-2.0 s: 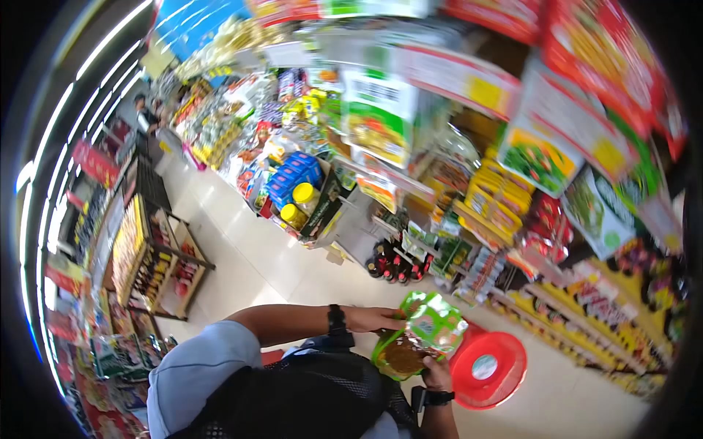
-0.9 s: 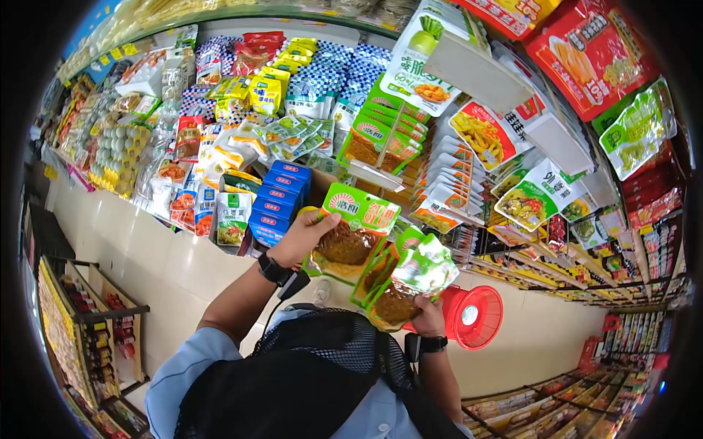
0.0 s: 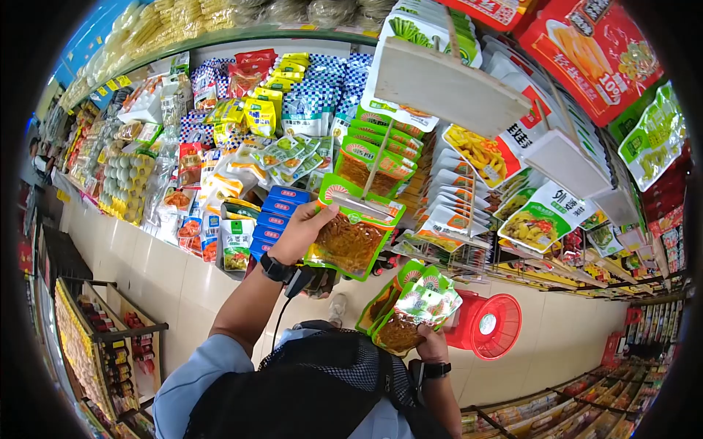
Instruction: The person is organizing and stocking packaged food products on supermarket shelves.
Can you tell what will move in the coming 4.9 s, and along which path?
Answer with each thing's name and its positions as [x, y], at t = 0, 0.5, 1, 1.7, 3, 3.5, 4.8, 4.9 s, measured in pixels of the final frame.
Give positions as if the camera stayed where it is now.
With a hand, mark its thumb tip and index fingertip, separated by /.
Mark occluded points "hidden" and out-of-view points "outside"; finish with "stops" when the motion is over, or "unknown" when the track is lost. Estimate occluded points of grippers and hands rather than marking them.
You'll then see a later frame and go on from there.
green pickled vegetable pouch: [351, 228] [361, 199] [375, 182] [375, 182] [375, 182] hidden hidden hidden
green pickled vegetable pouch: hidden hidden hidden [331, 265] [356, 221] [367, 201] [372, 182] [372, 182]
green pickled vegetable pouch: [415, 314] [401, 312] [393, 309] [383, 304] [393, 309] [394, 313] [399, 313] [400, 315]
left hand: [334, 207]/[345, 209] [347, 183]/[352, 189] [347, 233]/[347, 225] [329, 254]/[337, 249] [345, 207]/[351, 204] [356, 181]/[354, 182] [345, 244]/[354, 244] [339, 228]/[350, 227]
right hand: [419, 328]/[423, 305] [407, 325]/[412, 301] [398, 322]/[406, 295] [389, 311]/[395, 290] [399, 322]/[407, 299] [398, 326]/[406, 303] [405, 322]/[413, 304] [407, 324]/[416, 306]

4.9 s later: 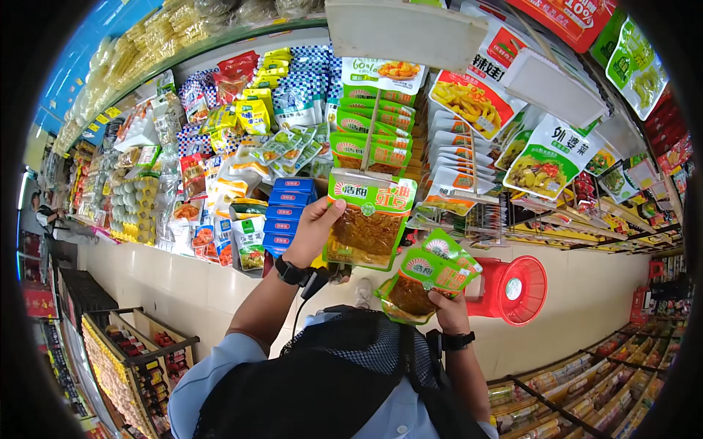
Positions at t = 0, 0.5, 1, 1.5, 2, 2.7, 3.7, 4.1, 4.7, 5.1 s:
green pickled vegetable pouch: [368, 222] [363, 205] [361, 208] [369, 172] [368, 181] [368, 181] [368, 181] hidden hidden hidden
green pickled vegetable pouch: hidden hidden hidden hidden [418, 237] [390, 237] [360, 206] [361, 196] [369, 171] [370, 173]
green pickled vegetable pouch: [421, 286] [418, 287] [413, 285] [411, 284] [401, 275] [411, 276] [403, 282] [400, 281] [403, 286] [389, 273]
left hand: [344, 204]/[355, 202] [337, 186]/[347, 184] [336, 188]/[346, 186] [340, 178]/[331, 165] [385, 276]/[394, 273] [376, 257]/[382, 256] [336, 210]/[345, 196] [340, 193]/[346, 181] [341, 188]/[332, 177] [382, 260]/[387, 251]
right hand: [429, 295]/[436, 275] [424, 296]/[430, 276] [420, 294]/[424, 272] [418, 293]/[421, 271] [409, 286]/[411, 264] [424, 278]/[422, 265] [418, 280]/[416, 270] [415, 282]/[412, 273] [417, 289]/[415, 278] [408, 273]/[403, 265]

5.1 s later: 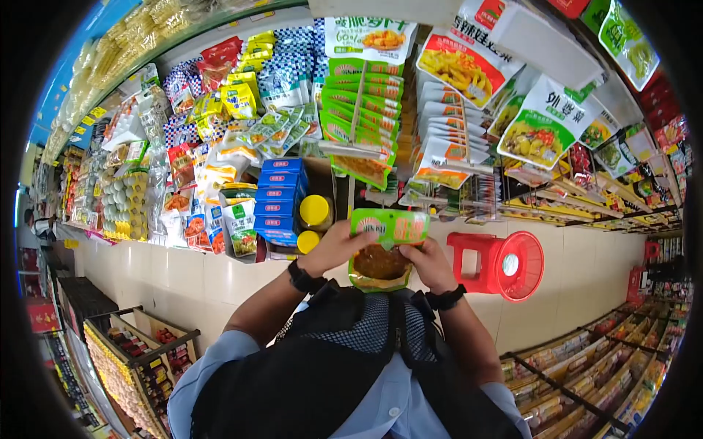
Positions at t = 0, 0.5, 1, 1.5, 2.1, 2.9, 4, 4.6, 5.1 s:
green pickled vegetable pouch: [383, 250] [357, 194] [355, 174] [356, 150] stops
left hand: [374, 236]/[380, 227] [340, 182]/[349, 180] [337, 162]/[343, 159] [342, 135]/[341, 137] [342, 143]/[317, 122] [351, 106]/[358, 93] [363, 80]/[360, 72] [327, 82]/[327, 70] [370, 181]/[371, 157]
right hand: [402, 249]/[397, 241] [423, 247]/[414, 244] [424, 242]/[415, 239] [416, 235]/[407, 234] [425, 246]/[415, 243] [434, 262]/[424, 260] [433, 262]/[423, 260] [440, 265]/[431, 263] [440, 275]/[432, 275]

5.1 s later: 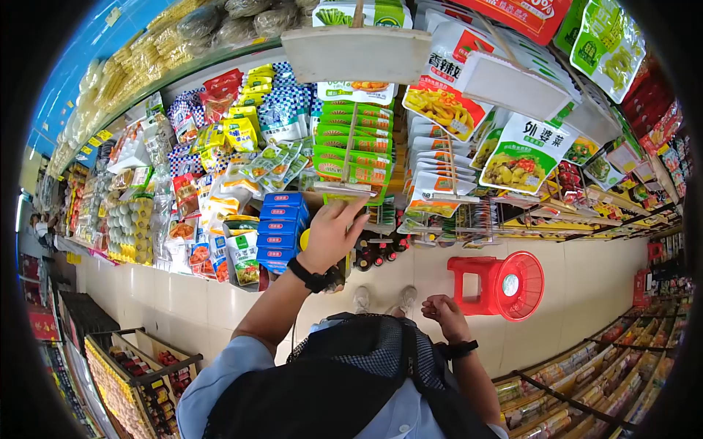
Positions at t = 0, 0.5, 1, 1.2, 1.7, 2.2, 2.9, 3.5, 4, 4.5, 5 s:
left hand: [364, 216]/[364, 193] [377, 215]/[374, 180] [333, 142]/[333, 138] [344, 146]/[339, 147] [339, 148]/[338, 144] [338, 142]/[333, 141] [369, 278]/[363, 279] [383, 331]/[372, 333] [437, 324]/[426, 323] [448, 316]/[439, 313] [459, 296]/[448, 299]
right hand: [437, 300]/[430, 300] [457, 320]/[452, 319] [440, 315]/[433, 315] [442, 316]/[435, 315] [450, 318]/[443, 318] [459, 326]/[452, 327] [458, 357]/[456, 362] [504, 345]/[500, 345] [518, 364]/[518, 364] [522, 359]/[518, 360] [526, 331]/[523, 332]

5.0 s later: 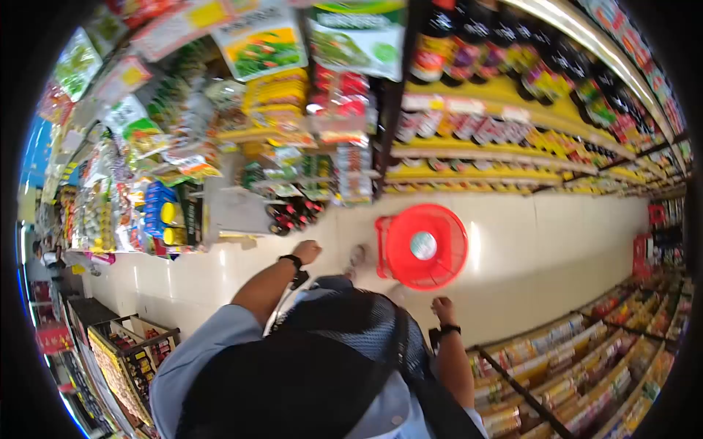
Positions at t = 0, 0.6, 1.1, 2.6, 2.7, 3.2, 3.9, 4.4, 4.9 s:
left hand: [322, 250]/[315, 253] [327, 323]/[320, 325] [339, 314]/[331, 314] unknown
right hand: [434, 299]/[433, 299] [437, 276]/[435, 280] [453, 282]/[451, 288] [320, 394]/[322, 393] [319, 394]/[321, 393] [336, 399]/[334, 396] [299, 373]/[294, 366] [285, 373]/[284, 367] [262, 366]/[262, 361]

